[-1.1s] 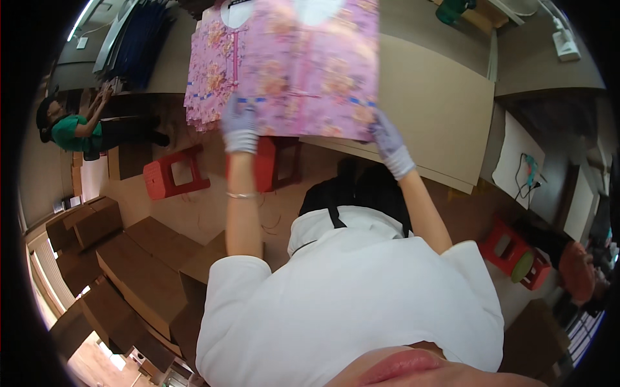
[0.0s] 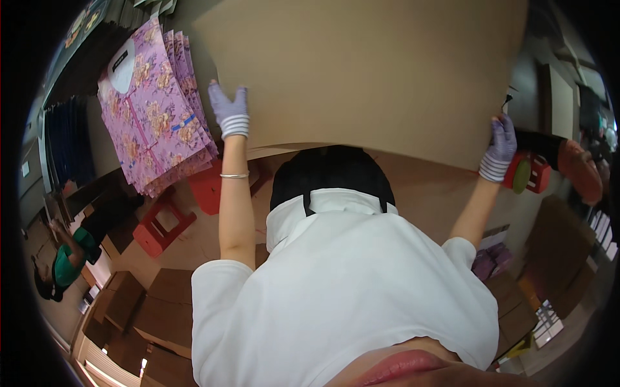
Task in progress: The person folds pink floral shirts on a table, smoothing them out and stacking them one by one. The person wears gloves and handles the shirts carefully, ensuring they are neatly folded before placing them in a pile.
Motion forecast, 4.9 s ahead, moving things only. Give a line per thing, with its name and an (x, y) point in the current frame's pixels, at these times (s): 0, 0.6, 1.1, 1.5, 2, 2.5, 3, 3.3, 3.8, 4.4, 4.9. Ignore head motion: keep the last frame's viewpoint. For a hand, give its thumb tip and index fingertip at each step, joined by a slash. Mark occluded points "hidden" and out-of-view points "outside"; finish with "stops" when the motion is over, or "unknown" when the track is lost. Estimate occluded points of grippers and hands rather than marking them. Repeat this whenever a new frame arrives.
pink floral paper shirt with tan backing: (358, 68) (331, 73) (329, 75) (327, 74) (322, 67) (333, 79) (331, 82) (331, 82) (330, 81) (329, 52) (329, 55)
left hand: (243, 88)/(216, 82) (308, 87)/(303, 67) (281, 86)/(260, 70) (266, 88)/(254, 73) (263, 55)/(248, 40) (331, 79)/(317, 56) (328, 108)/(321, 79) (329, 109)/(322, 79) (330, 108)/(322, 79) (319, 87)/(321, 59) (305, 37)/(304, 13)
right hand: (488, 118)/(492, 108) (353, 84)/(355, 66) (391, 63)/(389, 48) (399, 67)/(397, 52) (436, 50)/(440, 37) (335, 103)/(341, 93) (339, 101)/(344, 88) (340, 101)/(345, 89) (340, 104)/(346, 88) (344, 121)/(348, 97) (343, 120)/(349, 98)

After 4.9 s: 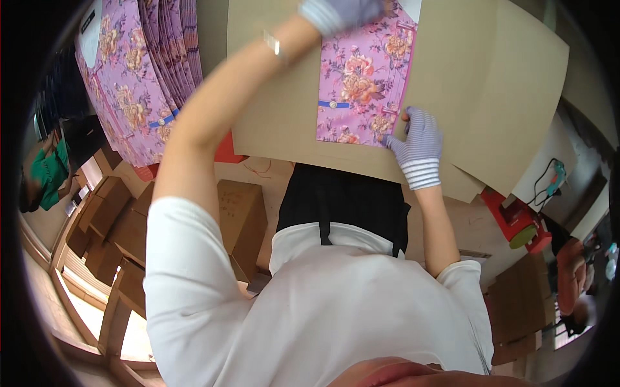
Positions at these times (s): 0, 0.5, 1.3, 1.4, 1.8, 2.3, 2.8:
pink floral paper shirt with tan backing: (405, 56) (406, 56) (406, 70) stops
left hand: (381, 12)/outside (369, 79)/(379, 46) (373, 72)/(374, 38) (372, 72)/(372, 39) (371, 73)/(372, 40) (379, 74)/(390, 46) (378, 71)/(392, 51)
right hand: (384, 139)/(403, 115) (434, 127)/(452, 111) (425, 49)/(451, 31) (420, 51)/(444, 32) (412, 56)/(433, 33) (419, 53)/(433, 38) (423, 62)/(433, 38)

